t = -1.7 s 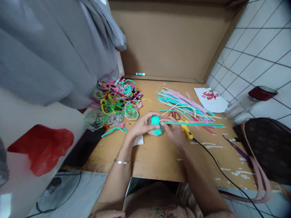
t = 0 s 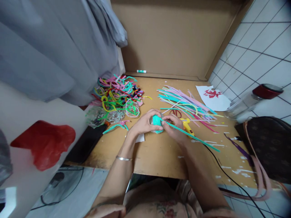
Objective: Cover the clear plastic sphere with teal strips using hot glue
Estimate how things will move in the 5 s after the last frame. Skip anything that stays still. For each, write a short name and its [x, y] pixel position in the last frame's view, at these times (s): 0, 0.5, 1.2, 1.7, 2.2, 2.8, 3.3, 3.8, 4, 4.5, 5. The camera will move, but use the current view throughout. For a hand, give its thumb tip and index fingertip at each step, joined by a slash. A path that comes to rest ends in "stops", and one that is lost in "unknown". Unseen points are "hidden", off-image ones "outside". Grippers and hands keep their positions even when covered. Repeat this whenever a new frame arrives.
long teal pipe cleaner strip: [191, 135] [187, 138] [186, 132] [188, 135] [188, 137] [191, 129] [188, 130] [190, 129] [191, 130] [191, 131] [192, 129]
right hand: [163, 123]/[162, 121] [165, 123]/[163, 121] [165, 119]/[159, 115] [165, 118]/[159, 115] [164, 118]/[159, 115] [167, 117]/[163, 115] [167, 118]/[164, 116] [167, 123]/[167, 118] [167, 123]/[164, 122] [167, 123]/[164, 123] [165, 122]/[163, 122]

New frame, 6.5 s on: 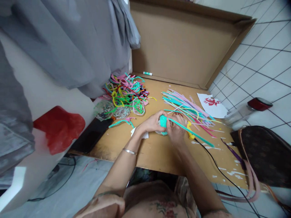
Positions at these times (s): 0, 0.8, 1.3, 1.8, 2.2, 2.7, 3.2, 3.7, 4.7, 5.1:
long teal pipe cleaner strip: [191, 131] [193, 135] [193, 136] [192, 135] [191, 127] [190, 126] [187, 112] [188, 118] [188, 123] [186, 123]
yellow hot glue gun: [190, 128] [190, 128] [190, 128] [190, 128] [187, 125] [188, 125] [185, 113] stops
left hand: [164, 130]/[167, 118] [165, 130]/[167, 118] [167, 131]/[168, 119] [166, 129]/[167, 118] [166, 128]/[166, 117] [166, 128]/[165, 116] [164, 123]/[163, 113] stops
right hand: [168, 119]/[166, 121] [170, 127]/[172, 124] [171, 128]/[172, 125] [170, 128]/[170, 125] [183, 127]/[188, 126] [187, 127]/[191, 127] [182, 118]/[188, 116] [181, 119]/[185, 117] stops

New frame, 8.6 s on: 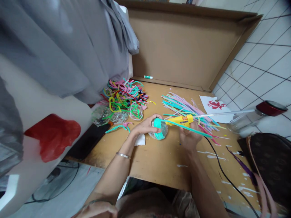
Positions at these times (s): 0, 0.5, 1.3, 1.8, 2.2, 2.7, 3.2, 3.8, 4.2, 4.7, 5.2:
long teal pipe cleaner strip: [186, 128] [187, 129] [186, 129] [187, 130] [188, 129] [189, 121] [187, 131] [189, 127] [189, 128] [192, 132] [190, 132]
yellow hot glue gun: [183, 121] [183, 121] [183, 120] [182, 120] [181, 120] [182, 120] [186, 134] [192, 138] stops
right hand: [182, 125]/[184, 124] [182, 124]/[185, 123] [179, 124]/[184, 124] [179, 124]/[183, 122] [178, 125]/[181, 124] [178, 124]/[180, 124] [186, 136]/[191, 136] [169, 132]/[174, 124] [173, 123]/[172, 121] [171, 128]/[169, 127] [170, 130]/[167, 130]

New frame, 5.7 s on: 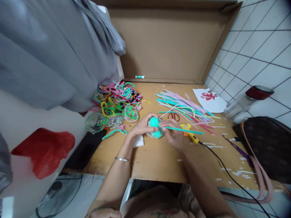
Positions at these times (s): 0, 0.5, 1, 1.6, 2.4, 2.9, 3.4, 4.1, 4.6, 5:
long teal pipe cleaner strip: [181, 130] [180, 130] [181, 129] [181, 129] [181, 130] [180, 131] [180, 132] [180, 132] [181, 133] [180, 138]
left hand: [157, 130]/[158, 119] [158, 131]/[158, 119] [158, 130]/[158, 119] [158, 129]/[158, 116] [159, 128]/[157, 118] [159, 128]/[158, 120] [158, 128]/[159, 122] [159, 128]/[159, 125] [161, 141]/[159, 124] [160, 136]/[159, 124]

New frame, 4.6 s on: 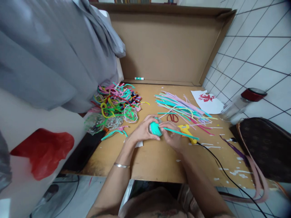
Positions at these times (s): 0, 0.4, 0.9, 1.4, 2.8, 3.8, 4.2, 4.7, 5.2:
long teal pipe cleaner strip: [180, 133] [179, 139] [163, 147] [163, 151] [168, 128] [183, 134] [180, 138] [168, 122] [161, 122]
left hand: [160, 141]/[158, 124] [159, 137]/[159, 125] [157, 140]/[156, 126] [156, 140]/[156, 126] [157, 132]/[156, 123] [160, 137]/[161, 125] [159, 136]/[160, 125] [156, 132]/[156, 122] [155, 130]/[154, 120]
right hand: [162, 129]/[160, 129] [162, 129]/[159, 129] [167, 125]/[162, 123] [163, 124]/[157, 122] [164, 126]/[163, 122] [162, 126]/[161, 127] [162, 126]/[160, 127] [175, 121]/[172, 119] [179, 132]/[188, 131]

